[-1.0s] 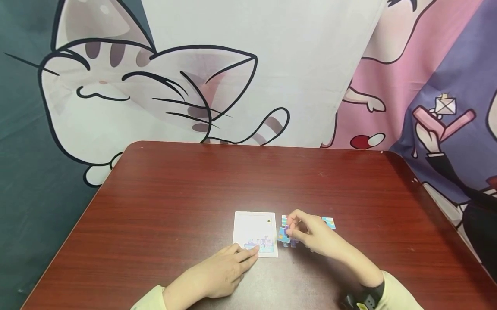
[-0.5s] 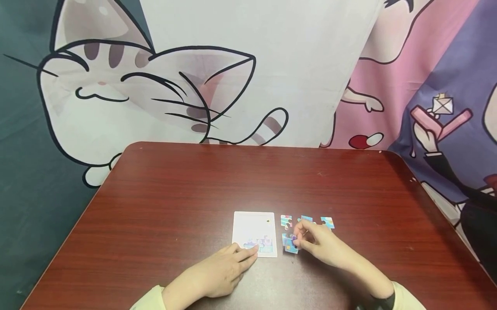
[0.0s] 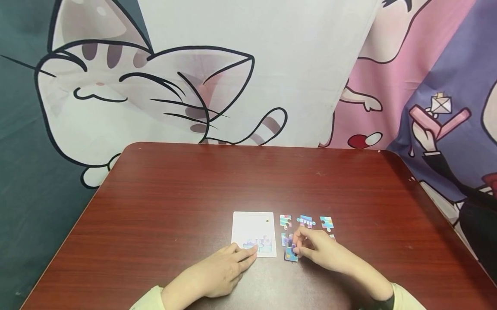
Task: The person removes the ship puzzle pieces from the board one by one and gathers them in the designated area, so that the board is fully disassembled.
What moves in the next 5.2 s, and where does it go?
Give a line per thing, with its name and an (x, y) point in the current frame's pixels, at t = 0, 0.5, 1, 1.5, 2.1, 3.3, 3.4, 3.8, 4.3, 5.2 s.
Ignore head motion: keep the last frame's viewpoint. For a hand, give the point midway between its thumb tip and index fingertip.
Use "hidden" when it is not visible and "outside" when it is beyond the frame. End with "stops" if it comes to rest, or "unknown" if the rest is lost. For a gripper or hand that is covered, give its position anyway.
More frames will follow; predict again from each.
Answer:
blue corner puzzle piece with yellow spot: (291, 253) (292, 260) stops
right hand: (295, 251) (294, 257) (292, 258) (292, 258) (292, 259) (272, 240) (269, 238) (254, 236) (244, 240) (250, 246)

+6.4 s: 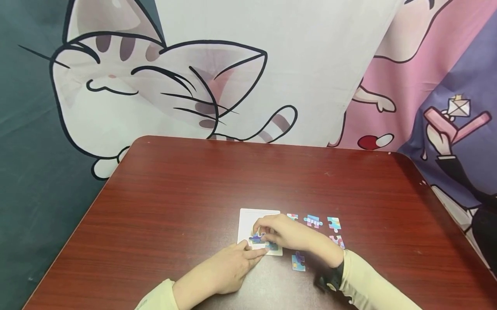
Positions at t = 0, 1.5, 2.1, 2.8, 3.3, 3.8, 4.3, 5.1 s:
blue edge puzzle piece: (257, 239) (306, 249) (319, 257) (321, 264) (323, 265) stops
right hand: (258, 239) (308, 249) (323, 257) (323, 263) (324, 264) (323, 266) (324, 261) (299, 240)

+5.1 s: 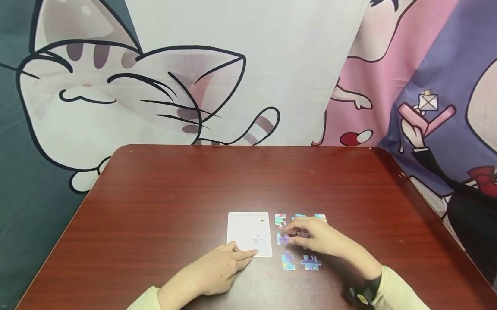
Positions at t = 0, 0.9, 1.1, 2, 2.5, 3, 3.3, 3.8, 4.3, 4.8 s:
purple and blue corner puzzle piece: (261, 244) (261, 244) (261, 244) (260, 244) (261, 245) (262, 245) (268, 245) (289, 250) (309, 256) (323, 258)
right hand: (286, 240) (262, 238) (260, 240) (259, 245) (259, 248) (261, 249) (268, 248) (289, 252) (308, 257) (324, 260)

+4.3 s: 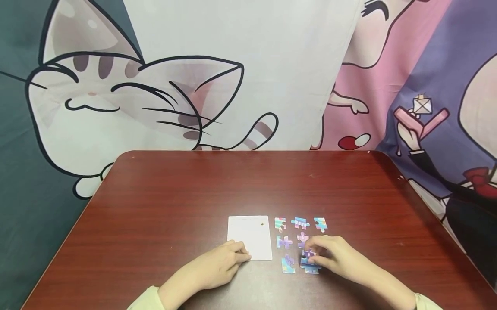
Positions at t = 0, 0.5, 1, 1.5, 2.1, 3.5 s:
purple and blue corner puzzle piece: (308, 257) (322, 260) (334, 264) stops
right hand: (307, 259) (323, 262) (333, 266) stops

